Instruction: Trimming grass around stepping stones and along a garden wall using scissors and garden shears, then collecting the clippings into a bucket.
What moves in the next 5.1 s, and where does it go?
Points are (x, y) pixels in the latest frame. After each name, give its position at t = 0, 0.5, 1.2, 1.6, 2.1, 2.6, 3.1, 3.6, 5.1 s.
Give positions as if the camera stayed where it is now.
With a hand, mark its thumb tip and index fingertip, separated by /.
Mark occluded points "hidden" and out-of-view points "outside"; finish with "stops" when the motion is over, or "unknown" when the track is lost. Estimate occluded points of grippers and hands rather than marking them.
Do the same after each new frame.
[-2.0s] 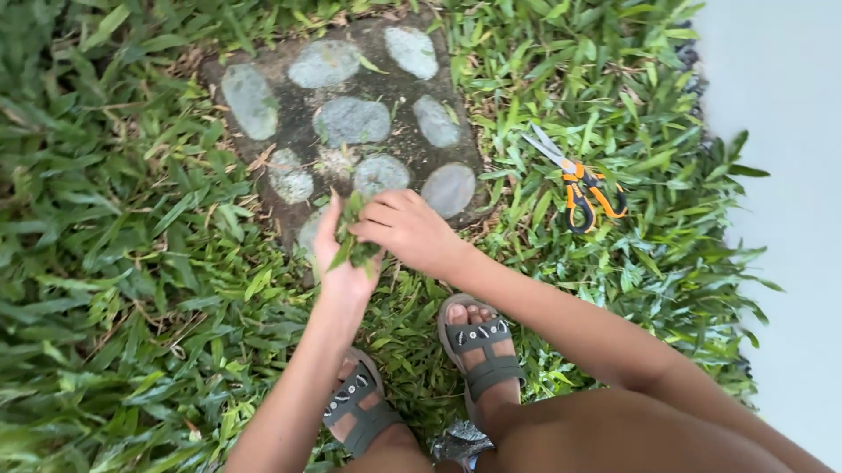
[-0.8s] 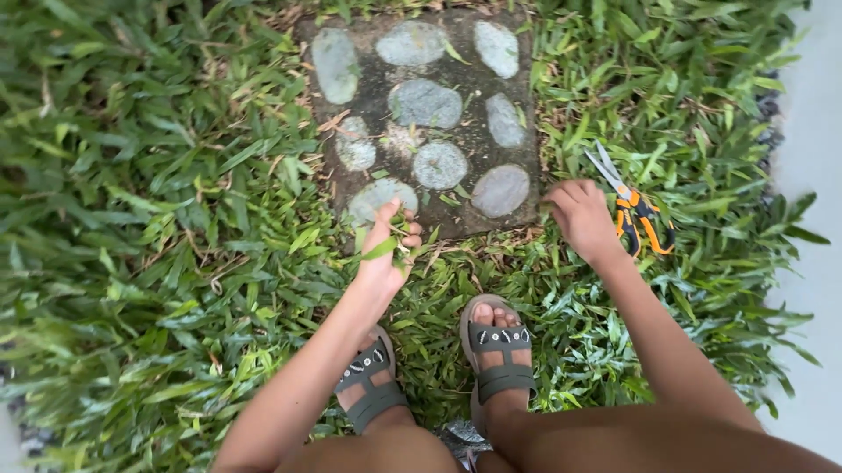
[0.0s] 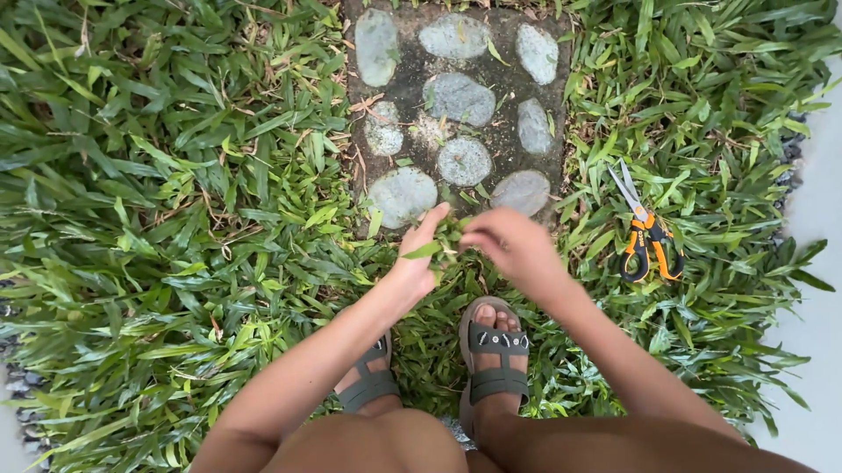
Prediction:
handful of grass clippings: (441, 246) (399, 238) (346, 261) (345, 262) (357, 267) (368, 264) (385, 266) (382, 254) hidden
left hand: (443, 206)/(444, 218) (413, 203)/(406, 210) (352, 224)/(344, 232) (348, 228)/(340, 237) (360, 230)/(355, 239) (373, 233)/(365, 243) (401, 223)/(406, 231) (375, 221)/(379, 225) unknown
right hand: (469, 241)/(473, 228) (484, 216)/(486, 190) (487, 83)/(499, 32) (422, 156)/(408, 125) (456, 212)/(441, 191) (449, 230)/(431, 214) (412, 263)/(390, 256) (421, 268)/(395, 230) unknown

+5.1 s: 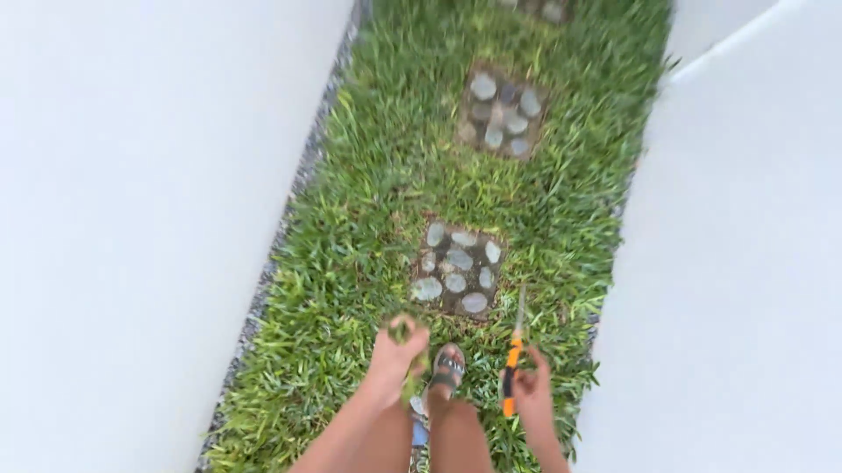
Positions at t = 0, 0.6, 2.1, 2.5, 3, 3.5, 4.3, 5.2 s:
orange and black scissors: (514, 348) outside outside outside outside outside outside outside
handful of grass clippings: (408, 344) outside outside outside outside outside outside outside
left hand: (425, 331)/(415, 335) outside outside outside outside outside outside outside
right hand: (505, 373)/(528, 348) outside outside outside outside outside outside outside

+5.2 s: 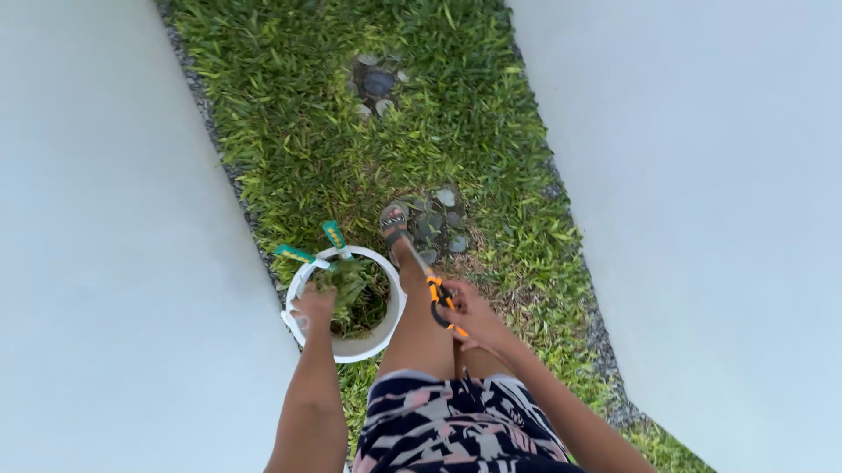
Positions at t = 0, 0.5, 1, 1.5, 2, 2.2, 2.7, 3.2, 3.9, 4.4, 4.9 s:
orange and black scissors: (434, 284) (409, 208) (432, 84) (442, 64) (400, 75) (364, 85) (353, 106) (328, 168) (328, 202) (316, 234) (311, 237)
left hand: (334, 288)/(312, 282) (340, 263)/(330, 257) (379, 138)/(356, 122) (397, 90)/(393, 87) (407, 97)/(392, 85) (388, 103)/(378, 96) (360, 138)/(351, 134) (353, 192)/(340, 191) (361, 251)/(353, 244) stops
right hand: (439, 309)/(443, 286) (417, 231)/(419, 209) (442, 104)/(444, 90) (449, 72)/(446, 72) (412, 81)/(406, 77) (380, 87)/(371, 85) (365, 97)/(353, 100) (340, 156)/(330, 163) (324, 206)/(326, 210) (313, 243)/(315, 247) (316, 241)/(317, 248)

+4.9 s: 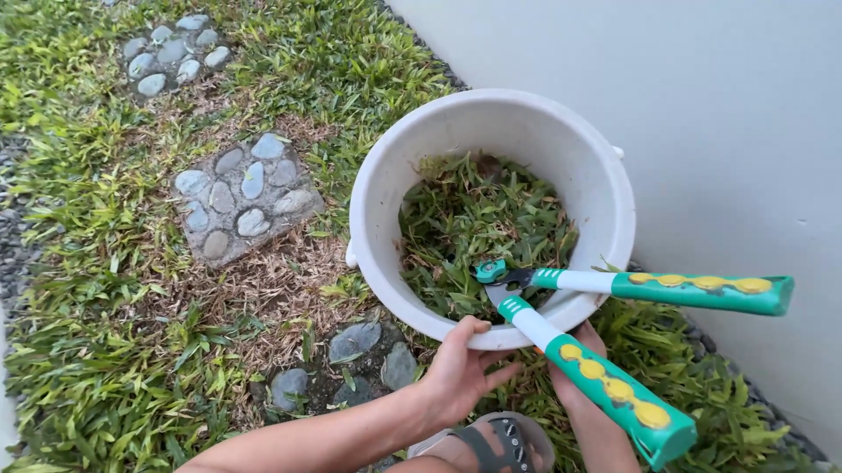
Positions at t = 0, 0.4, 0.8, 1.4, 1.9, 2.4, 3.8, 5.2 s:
orange and black scissors: (590, 324) (596, 317) (590, 303) (577, 422) (633, 388) (711, 297) (755, 326) (690, 397)
white plastic bucket: (492, 219) (491, 205) (459, 174) (489, 213) (479, 206) (459, 220) stops
green-handled garden shears: (513, 285) (513, 285) (513, 285) (513, 285) (513, 285) (523, 274) (649, 133) (603, 316)
left hand: (482, 324)/(497, 332) (484, 312)/(492, 318) (428, 239)/(450, 246) (474, 339)/(490, 339) (466, 323)/(479, 327) (526, 374)/(550, 327) (796, 271)/(822, 225) (610, 346)/(650, 318)
right hand: (574, 317)/(563, 302) (589, 345)/(583, 329) (571, 334)/(579, 314) (563, 435)/(564, 411) (626, 420)/(617, 405) (675, 347)/(684, 307) (727, 323)/(743, 298) (681, 437)/(699, 410)

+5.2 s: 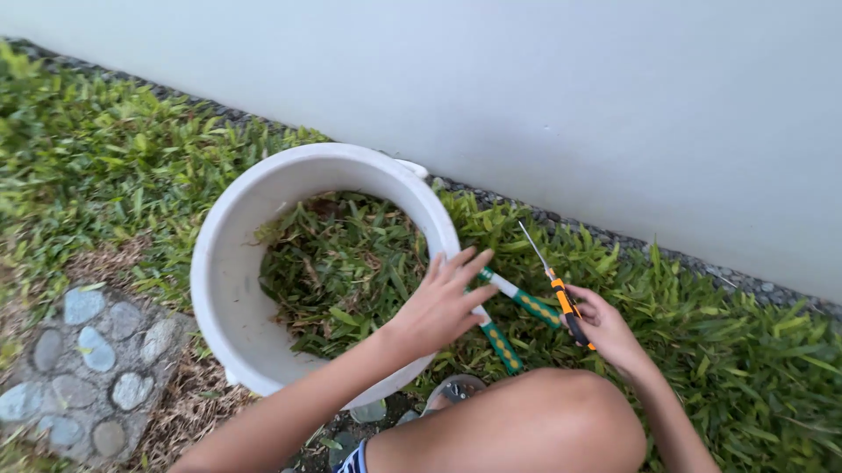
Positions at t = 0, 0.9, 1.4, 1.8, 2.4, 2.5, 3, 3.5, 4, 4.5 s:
orange and black scissors: (558, 286) (543, 248) (566, 257) (581, 243) (586, 250) (587, 251) (526, 250) (527, 251) (526, 252) (520, 249)
white plastic bucket: (326, 273) (332, 276) (338, 268) (390, 273) stops
tuft of leafy grass: hidden hidden hidden (517, 233) (507, 236) (504, 226) (519, 225) (489, 215) (502, 238) (497, 230)
left hand: (486, 321)/(497, 287) (485, 265)/(493, 253) (490, 262)/(496, 244) (532, 248)/(511, 194) (513, 254)/(493, 239) (511, 248)/(496, 240) (517, 234)/(515, 221) (491, 220)/(483, 209) (489, 239)/(493, 229) (493, 238)/(491, 220)
right hand: (565, 318)/(567, 289) (566, 267)/(557, 241) (592, 269)/(576, 249) (604, 259)/(593, 238) (609, 270)/(598, 239) (610, 275)/(599, 236) (540, 273)/(534, 231) (544, 271)/(535, 244) (537, 268)/(533, 238) (534, 262)/(528, 248)

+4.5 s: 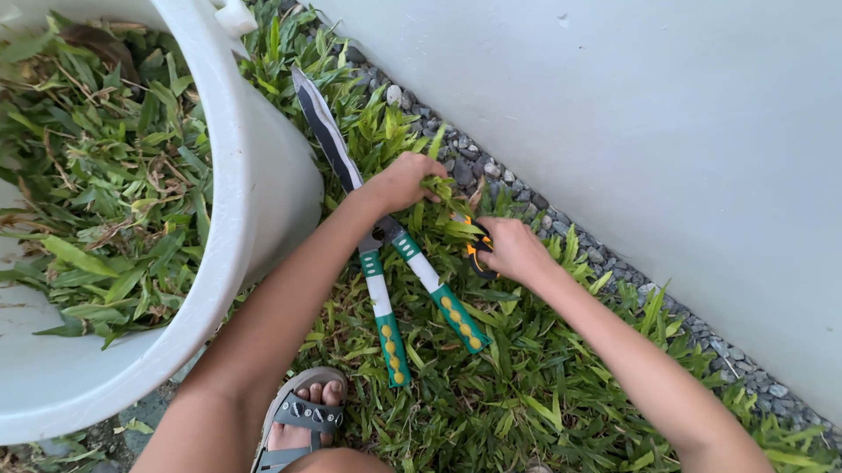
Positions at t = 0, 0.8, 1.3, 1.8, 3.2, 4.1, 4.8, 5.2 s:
orange and black scissors: (470, 230) (476, 233) (490, 234) (445, 220) (427, 210) (421, 210) (404, 190) (426, 200)
tuft of leafy grass: (445, 192) (434, 148) (430, 169) (428, 178) (430, 152) (423, 135) (420, 108) (473, 127)
left hand: (437, 200)/(445, 174) (431, 162)/(435, 147) (413, 187)/(431, 170) (398, 172)/(413, 161) (395, 164)/(412, 146) (401, 155)/(411, 136) (406, 135)/(421, 110) (439, 147)/(454, 127)
right hand: (480, 255)/(482, 232) (471, 268)/(492, 239) (482, 275)/(514, 227) (433, 249)/(473, 197) (434, 233)/(441, 211) (416, 229)/(433, 212) (381, 211)/(424, 189) (410, 211)/(434, 201)

